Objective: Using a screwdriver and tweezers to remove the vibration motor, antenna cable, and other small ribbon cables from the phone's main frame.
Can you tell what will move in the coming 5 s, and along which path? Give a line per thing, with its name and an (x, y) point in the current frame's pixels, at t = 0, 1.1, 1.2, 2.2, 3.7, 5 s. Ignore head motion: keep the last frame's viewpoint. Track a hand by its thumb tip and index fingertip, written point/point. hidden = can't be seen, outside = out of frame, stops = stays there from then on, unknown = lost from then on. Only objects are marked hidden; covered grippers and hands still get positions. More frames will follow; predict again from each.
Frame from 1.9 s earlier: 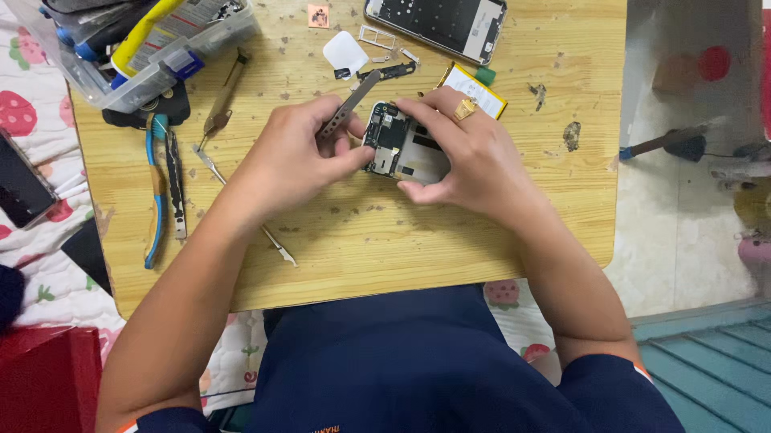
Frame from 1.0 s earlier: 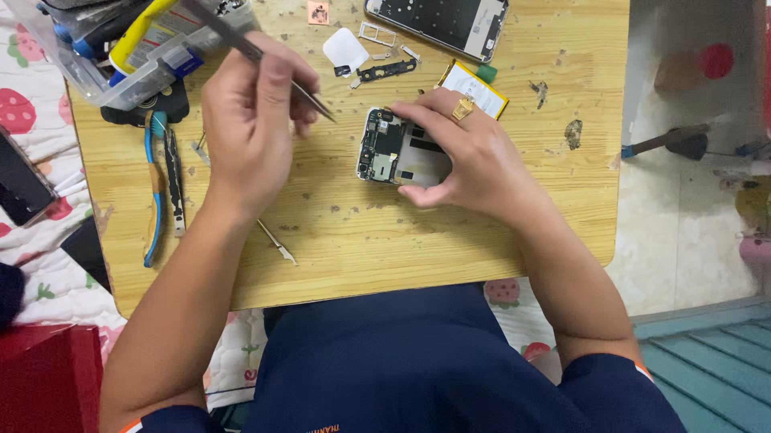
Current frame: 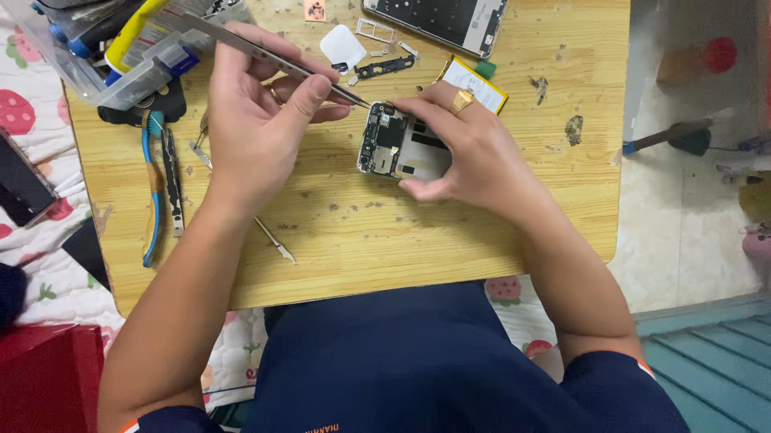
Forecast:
metal tweezers: (275, 60) (285, 73) (287, 75) (322, 124) (295, 80) (286, 64)
phone motherboard: (383, 141) (379, 146) (381, 146) (378, 147) (371, 153) (370, 157)
left hand: (327, 78)/(292, 56) (342, 89)/(311, 71) (341, 92)/(312, 74) (356, 119)/(345, 110) (350, 97)/(325, 79) (338, 80)/(306, 62)
right hand: (406, 179)/(399, 105) (402, 176)/(393, 107) (401, 172)/(394, 108) (401, 178)/(391, 109) (397, 182)/(420, 136) (398, 184)/(420, 141)

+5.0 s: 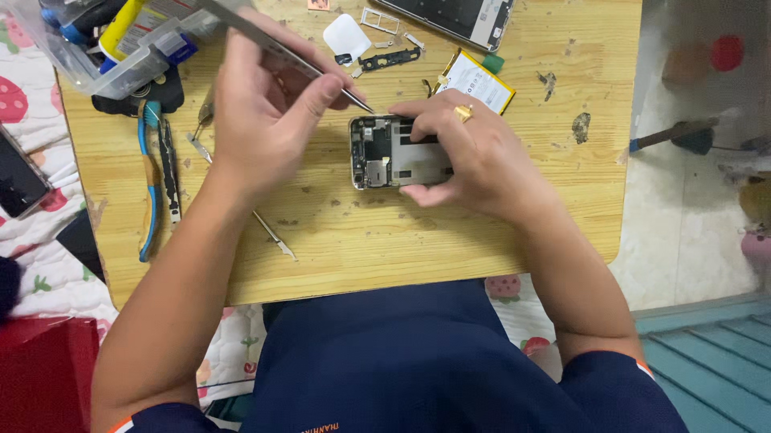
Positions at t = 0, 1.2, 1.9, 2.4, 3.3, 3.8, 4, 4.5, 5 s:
metal tweezers: (287, 54) (356, 95) (352, 174) (341, 220) (365, 227) (354, 227) stops
phone main frame: (417, 153) (370, 167) (374, 166) (360, 159) stops
phone motherboard: (372, 153) (412, 145) (414, 153) (410, 149) stops
left hand: (341, 72)/(308, 53) (353, 144)/(332, 129) (375, 183)/(363, 162) (378, 202)/(350, 210) (390, 200)/(377, 214) (390, 201)/(365, 211) (385, 199)/(361, 210) (384, 198)/(364, 210) (389, 201)/(368, 206)
right hand: (401, 181)/(424, 137) (423, 193)/(426, 100) (417, 181)/(418, 126) (412, 178)/(415, 128) (410, 180)/(422, 125) (410, 180)/(429, 135) (412, 180)/(434, 136) (410, 183)/(429, 139) (418, 174)/(427, 138)

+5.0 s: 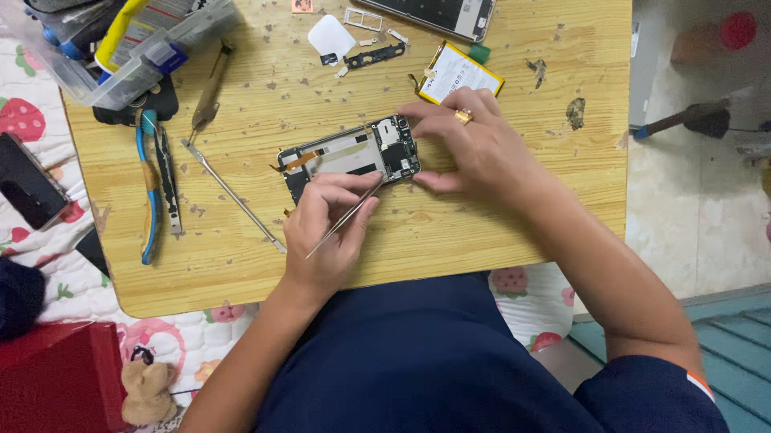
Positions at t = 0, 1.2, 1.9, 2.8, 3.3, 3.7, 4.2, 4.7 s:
metal tweezers: (345, 218) (346, 210) (364, 216) (360, 219) (358, 210) (361, 208) (364, 205) (394, 238)
left hand: (377, 196)/(357, 202) (376, 192)/(358, 198) (392, 193)/(378, 203) (388, 201)/(375, 206) (384, 195)/(370, 197) (389, 194)/(373, 198) (394, 190)/(376, 196) (403, 219)/(392, 228)
right hand: (409, 169)/(414, 132) (411, 171)/(426, 142) (411, 171)/(426, 145) (409, 175)/(441, 146) (404, 178)/(438, 148) (410, 171)/(435, 141) stops

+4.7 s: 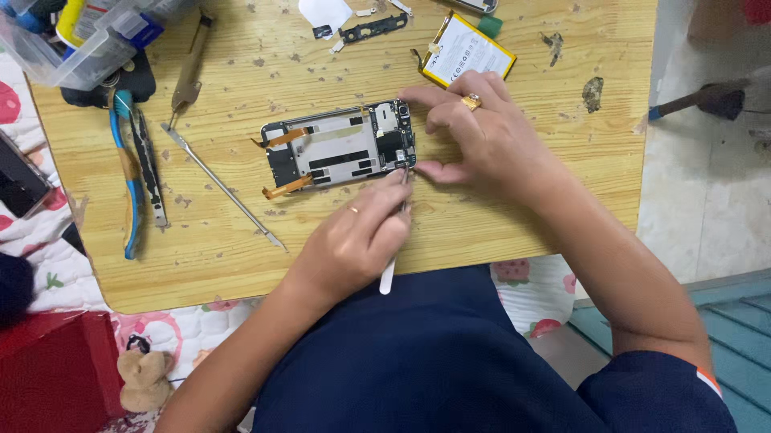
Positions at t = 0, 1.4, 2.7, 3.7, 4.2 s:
metal tweezers: (395, 233) (394, 245) (403, 226) (359, 87) (353, 85)
phone main frame: (340, 147) (338, 149) (339, 136) (353, 133) (350, 131)
phone motherboard: (393, 133) (395, 138) (395, 125) stops
left hand: (405, 212)/(393, 222) (413, 225)/(395, 246) (413, 212)/(404, 231) (353, 105)/(338, 100) (352, 109)/(340, 99)
right hand: (411, 155)/(440, 126) (411, 170)/(419, 131) (414, 158)/(426, 113) (426, 145)/(426, 94) (395, 170)/(406, 81)

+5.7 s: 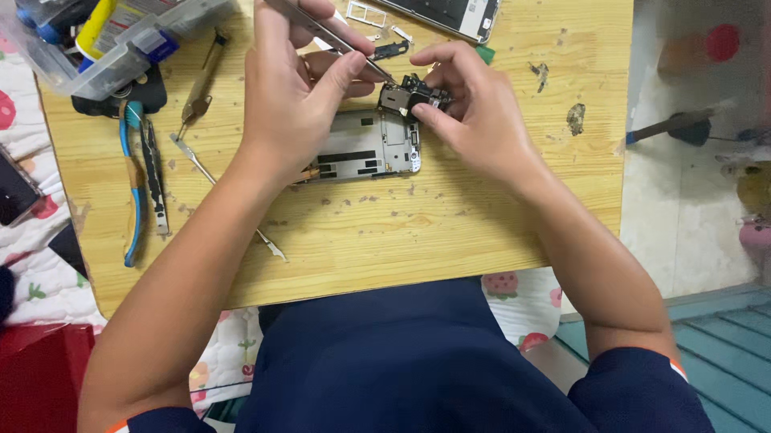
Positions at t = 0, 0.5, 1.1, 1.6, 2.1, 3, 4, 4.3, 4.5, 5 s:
metal tweezers: (330, 37) (330, 40) (330, 37) (332, 40) (333, 41) (337, 45) (295, 17) (346, 49) (330, 44) (319, 41)
phone motherboard: (412, 96) (413, 97) (413, 98) (415, 99) (414, 98) (414, 101) (414, 85) (401, 81) (392, 81) (394, 77)
left hand: (362, 54)/(326, 21) (368, 56)/(333, 33) (358, 52)/(329, 30) (358, 51)/(327, 27) (355, 52)/(327, 28) (357, 49)/(332, 21) (326, 11)/(340, 21) (376, 71)/(366, 86) (370, 64)/(348, 86) (362, 61)/(345, 83)
right hand: (414, 110)/(416, 67) (415, 108)/(402, 74) (417, 108)/(401, 78) (418, 107)/(404, 82) (418, 106)/(404, 77) (420, 102)/(401, 81) (427, 94)/(430, 56) (411, 107)/(417, 52) (402, 104)/(417, 48) (410, 96)/(433, 47)

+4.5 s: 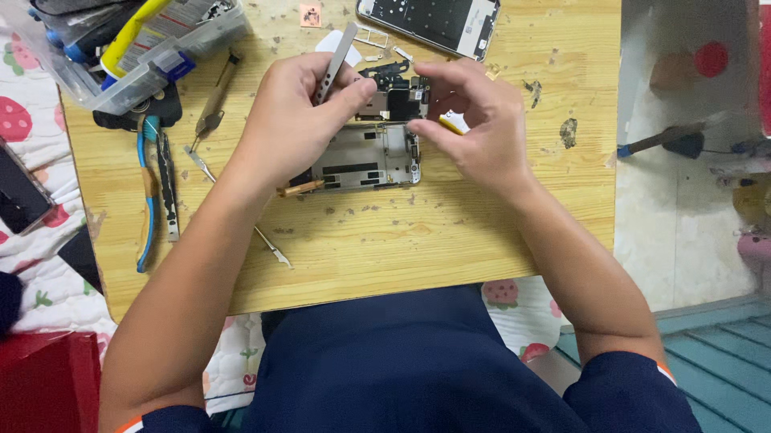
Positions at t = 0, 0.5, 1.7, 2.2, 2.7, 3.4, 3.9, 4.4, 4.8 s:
metal tweezers: (335, 65) (325, 62) (334, 68) (339, 73) (323, 63) (320, 65) (336, 79) (315, 62) (318, 60)
phone motherboard: (393, 99) (394, 95) (395, 99) (412, 96) (396, 90) (393, 88) (404, 116) (438, 54) (450, 115)
left hand: (372, 83)/(352, 103) (365, 81)/(348, 101) (377, 91)/(372, 87) (379, 98)/(377, 90) (361, 79)/(361, 88) (360, 80)/(360, 80) (374, 92)/(382, 85) (350, 70)/(360, 69) (349, 74)/(358, 74)
right hand: (402, 120)/(416, 69) (409, 113)/(431, 68) (400, 128)/(413, 123) (411, 114)/(404, 102) (427, 102)/(446, 131) (421, 104)/(424, 67) (432, 146)/(417, 122) (425, 91)/(445, 56) (442, 148)/(462, 110)

